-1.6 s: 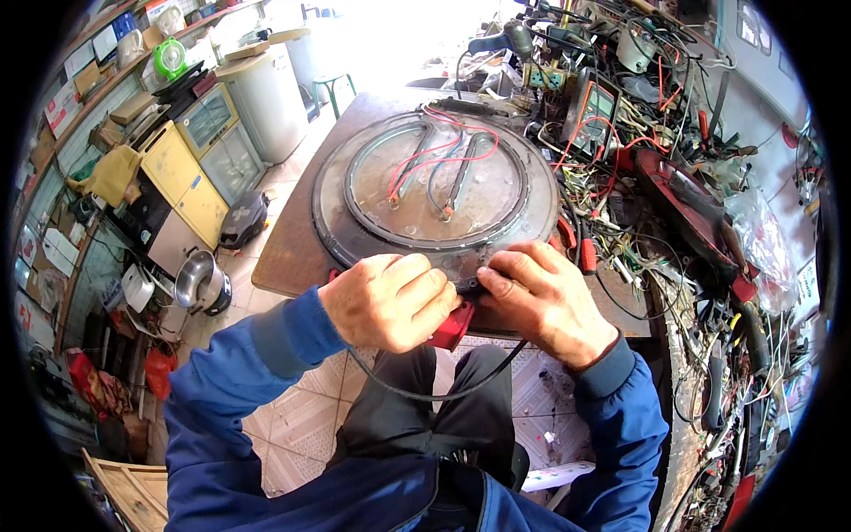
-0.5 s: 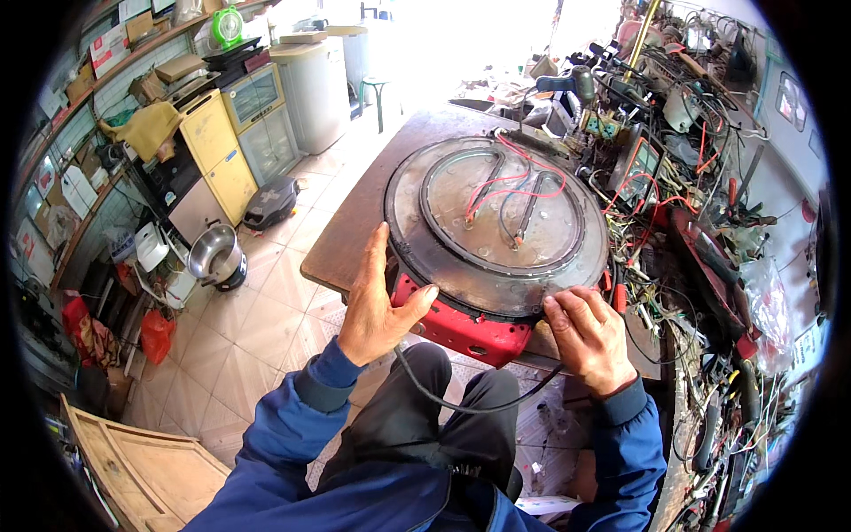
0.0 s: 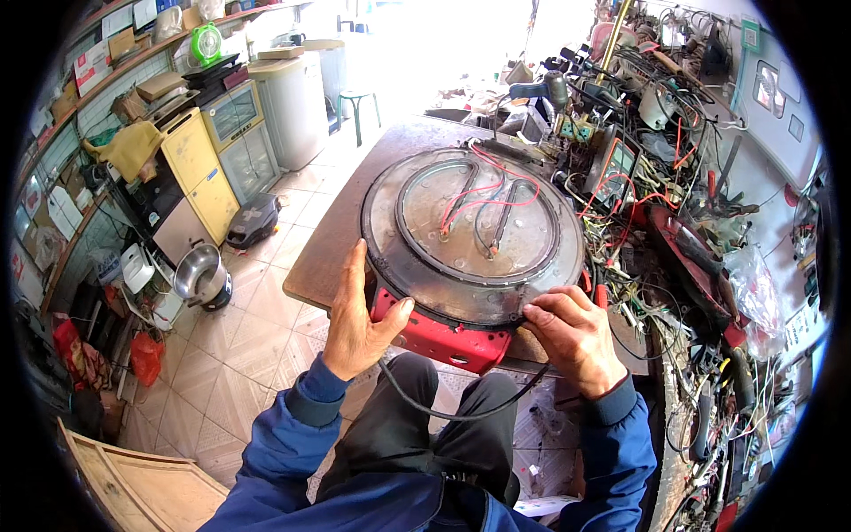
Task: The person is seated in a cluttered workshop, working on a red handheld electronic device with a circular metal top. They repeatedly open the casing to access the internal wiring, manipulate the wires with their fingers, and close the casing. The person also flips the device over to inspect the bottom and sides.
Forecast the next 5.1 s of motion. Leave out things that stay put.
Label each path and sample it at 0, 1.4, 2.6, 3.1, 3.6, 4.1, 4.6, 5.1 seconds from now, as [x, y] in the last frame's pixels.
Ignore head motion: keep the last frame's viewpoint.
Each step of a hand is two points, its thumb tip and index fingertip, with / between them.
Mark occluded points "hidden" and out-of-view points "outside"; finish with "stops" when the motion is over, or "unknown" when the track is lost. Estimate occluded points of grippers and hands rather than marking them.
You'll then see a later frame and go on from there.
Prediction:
round red electric griddle with metal heating plate: [472, 233] [481, 230] [486, 235] [500, 231] [501, 232] [503, 236] [475, 220] [477, 218]
left hand: [406, 305]/[356, 243] [482, 345]/[483, 276] [434, 336]/[432, 272] [472, 332]/[481, 292] [463, 323]/[478, 301] [454, 323]/[469, 307] [414, 303]/[418, 285] [430, 317]/[432, 299]
right hand: [532, 328]/[529, 310] [532, 335]/[526, 303] [524, 334]/[525, 306] [520, 330]/[527, 305] [531, 342]/[545, 320] [589, 327]/[594, 324] [594, 331]/[599, 328] [546, 182]/[542, 178]

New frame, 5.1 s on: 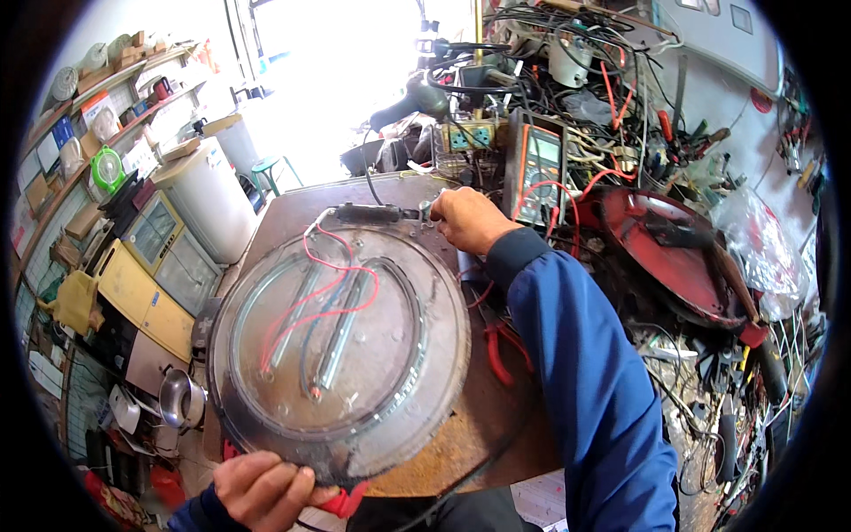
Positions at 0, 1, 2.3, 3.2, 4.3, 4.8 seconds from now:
round red electric griddle with metal heating plate: [339, 346] [317, 367] [291, 383] [285, 376] [303, 369] [308, 368]
left hand: [320, 483]/[306, 475] [329, 473]/[305, 466] [332, 463]/[305, 454] [269, 435]/[222, 390] [289, 462]/[228, 413] [320, 475]/[289, 424]
right hand: [443, 225]/[437, 220] [488, 277]/[493, 270] [379, 472]/[356, 450] [395, 466]/[363, 451] [423, 467]/[390, 452] [438, 464]/[409, 450]

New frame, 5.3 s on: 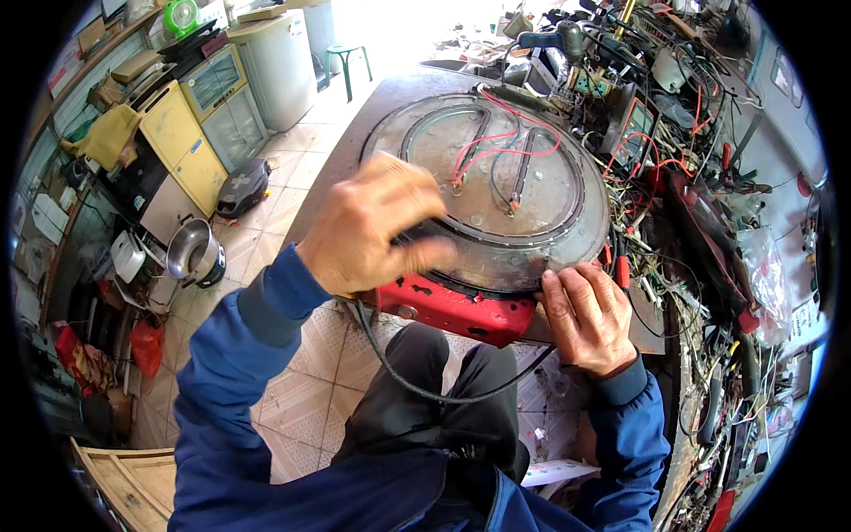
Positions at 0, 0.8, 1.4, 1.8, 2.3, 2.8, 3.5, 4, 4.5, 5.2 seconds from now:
left hand: [440, 241]/[427, 199] [446, 100]/[436, 100] [465, 88]/[455, 99] [468, 83]/[462, 94] [493, 91]/[479, 92] [504, 88]/[479, 97] [484, 100]/[483, 92] [485, 96]/[484, 86] [497, 98]/[494, 89] [450, 77]/[452, 60]
right hand: [553, 303]/[552, 274] [538, 311]/[538, 285] [537, 317]/[537, 288] [536, 314]/[535, 288] [549, 315]/[550, 280] [551, 312]/[555, 282] [550, 310]/[556, 284] [550, 314]/[555, 282] [537, 307]/[536, 288] [536, 282]/[542, 262]

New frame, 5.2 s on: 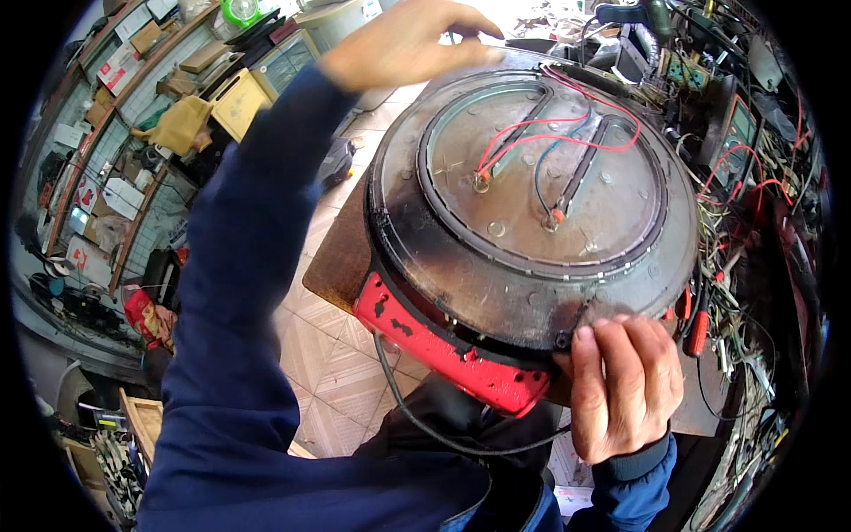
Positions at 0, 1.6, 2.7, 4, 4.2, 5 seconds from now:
round red electric griddle with metal heating plate: [532, 199] [561, 208] [568, 196] stops
left hand: [496, 62]/[502, 40] [463, 320]/[478, 300] [524, 321]/[521, 293] stops
right hand: [576, 351]/[586, 332] [588, 350]/[608, 335] [560, 380]/[564, 346] [552, 355]/[571, 343] [544, 367]/[566, 340] [546, 375]/[563, 335]

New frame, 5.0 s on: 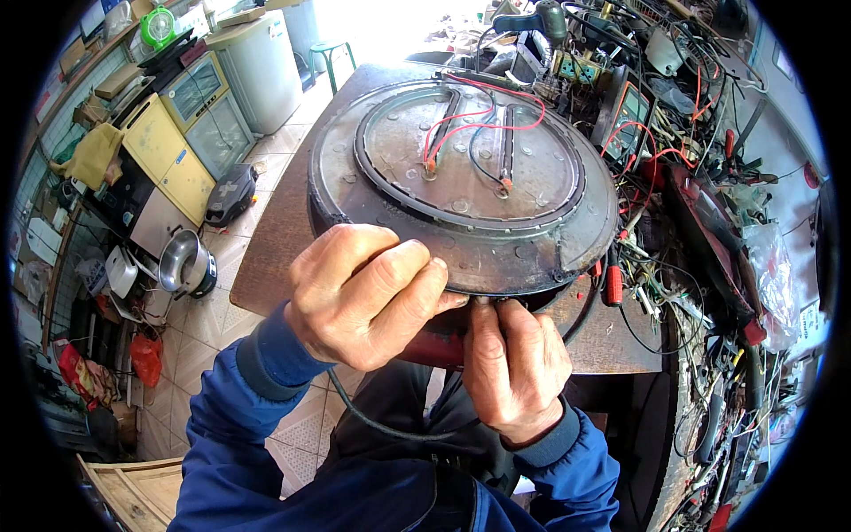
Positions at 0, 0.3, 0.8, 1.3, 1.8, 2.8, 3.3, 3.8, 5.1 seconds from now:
round red electric griddle with metal heating plate: [465, 178] [465, 178] [465, 180] [488, 179] [497, 181] [542, 189] [538, 188] [534, 186] [497, 164]
left hand: [449, 289]/[438, 262] [450, 291]/[439, 260] [445, 291]/[437, 263] [436, 281]/[424, 253] [383, 235]/[366, 214] [387, 226]/[356, 203] [389, 227]/[362, 203] [391, 227]/[370, 208] [439, 248]/[416, 230]
right hand: [478, 339]/[485, 297] [480, 338]/[486, 299] [484, 356]/[505, 340] [575, 333]/[556, 341] [662, 314]/[583, 245] [671, 258]/[568, 192] [671, 248]/[564, 184] [662, 238]/[560, 183] [482, 330]/[497, 298]

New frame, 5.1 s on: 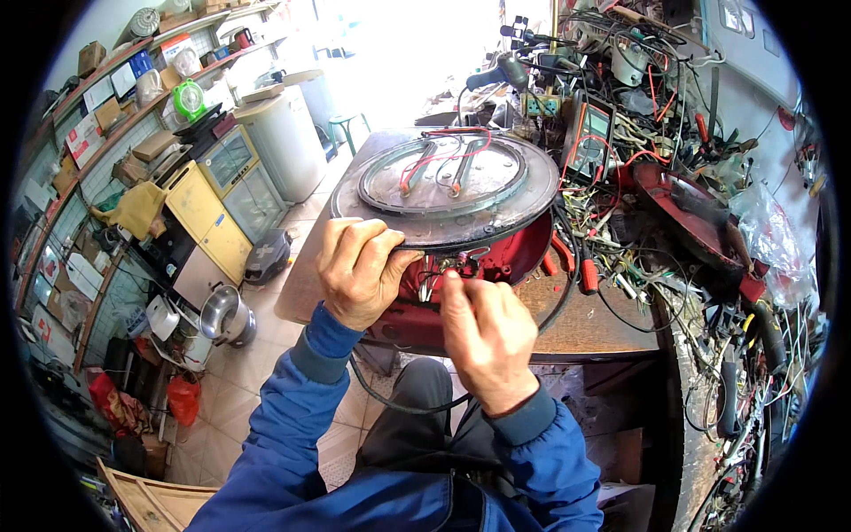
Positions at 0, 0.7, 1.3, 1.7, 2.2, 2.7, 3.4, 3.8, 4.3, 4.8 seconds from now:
right hand: [453, 303]/[454, 272] [441, 290]/[447, 278] [453, 288]/[460, 277] [499, 259]/[496, 251] [490, 264]/[488, 250] [484, 285]/[493, 280] [461, 288]/[481, 278] [447, 288]/[455, 275] [446, 287]/[449, 266] [446, 292]/[446, 261]

